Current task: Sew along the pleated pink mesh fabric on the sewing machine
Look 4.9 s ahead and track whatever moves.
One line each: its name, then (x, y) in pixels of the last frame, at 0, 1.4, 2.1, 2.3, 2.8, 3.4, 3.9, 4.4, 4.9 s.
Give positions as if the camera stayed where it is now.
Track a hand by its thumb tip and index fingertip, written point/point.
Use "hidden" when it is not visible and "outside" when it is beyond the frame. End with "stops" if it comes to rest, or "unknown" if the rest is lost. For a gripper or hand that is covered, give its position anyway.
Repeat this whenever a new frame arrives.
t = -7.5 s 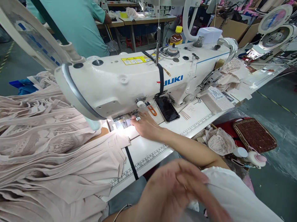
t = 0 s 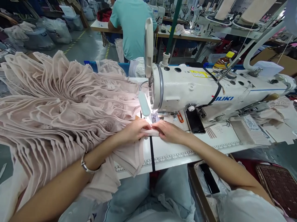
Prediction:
pink mesh fabric piece: (128, 133) (127, 127) (128, 127) (129, 125) (133, 127) (132, 122) (132, 127) (136, 128) (136, 129)
small pink fabric tab: hidden hidden hidden hidden hidden (215, 131) (172, 125) (167, 125) (159, 127)
left hand: (147, 134)/(149, 131) (148, 126)/(150, 127) (151, 130)/(148, 130) (144, 125)/(149, 125) (150, 137)/(156, 134) (144, 129)/(149, 130) (146, 129)/(153, 127) (148, 132)/(154, 128) (148, 131)/(155, 126)
right hand: (160, 132)/(152, 129) (152, 128)/(152, 131) (151, 129)/(150, 130) (157, 131)/(156, 132) (163, 132)/(156, 129) (219, 129)/(218, 130) (176, 127)/(171, 125) (171, 128)/(168, 129) (161, 124)/(162, 126)

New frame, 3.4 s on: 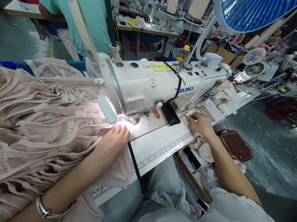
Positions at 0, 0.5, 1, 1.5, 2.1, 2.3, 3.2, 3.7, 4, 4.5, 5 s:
pink mesh fabric piece: (106, 131) (102, 137) (106, 137) (107, 138) (109, 139) (109, 138) (108, 138) (107, 137) (106, 137) (105, 136) (105, 134)
small pink fabric tab: (187, 118) (149, 125) (144, 125) (137, 130) (137, 130) (137, 130) (138, 128) (137, 127) stops
left hand: (118, 137)/(125, 136) (121, 136)/(129, 132) (124, 139)/(131, 133) (124, 138)/(131, 130) (127, 140)/(134, 130) (127, 139)/(134, 129) (131, 136)/(136, 130) (131, 135)/(136, 128) (130, 135)/(136, 127) (130, 132)/(134, 126) (129, 133)/(134, 124)
right hand: (190, 116)/(189, 117) (152, 125)/(147, 124) (148, 128)/(146, 129) (137, 126)/(139, 128) (136, 123)/(137, 126) (136, 123)/(137, 127) (142, 126)/(130, 124) stops

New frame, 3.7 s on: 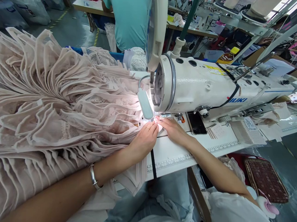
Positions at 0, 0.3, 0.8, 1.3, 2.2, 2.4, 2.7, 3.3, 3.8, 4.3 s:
pink mesh fabric piece: (131, 128) (131, 128) (131, 127) (130, 125) (128, 124) (128, 124) (128, 124) (128, 124) (127, 123) (126, 121)
left hand: (154, 133)/(159, 127) (153, 132)/(159, 126) (153, 130)/(158, 125) (152, 130)/(158, 123) (150, 127)/(150, 129) (149, 128)/(154, 129) (148, 127)/(155, 129) (148, 128)/(154, 130) (141, 129)/(153, 127) (143, 126)/(151, 126)
right hand: (166, 127)/(153, 121) (165, 126)/(153, 120) (166, 125)/(153, 120) (165, 125)/(153, 120) (166, 125)/(156, 124) (167, 125)/(157, 125) (167, 125)/(157, 126) (165, 129)/(156, 130) (164, 129)/(155, 131) (163, 128)/(154, 128)

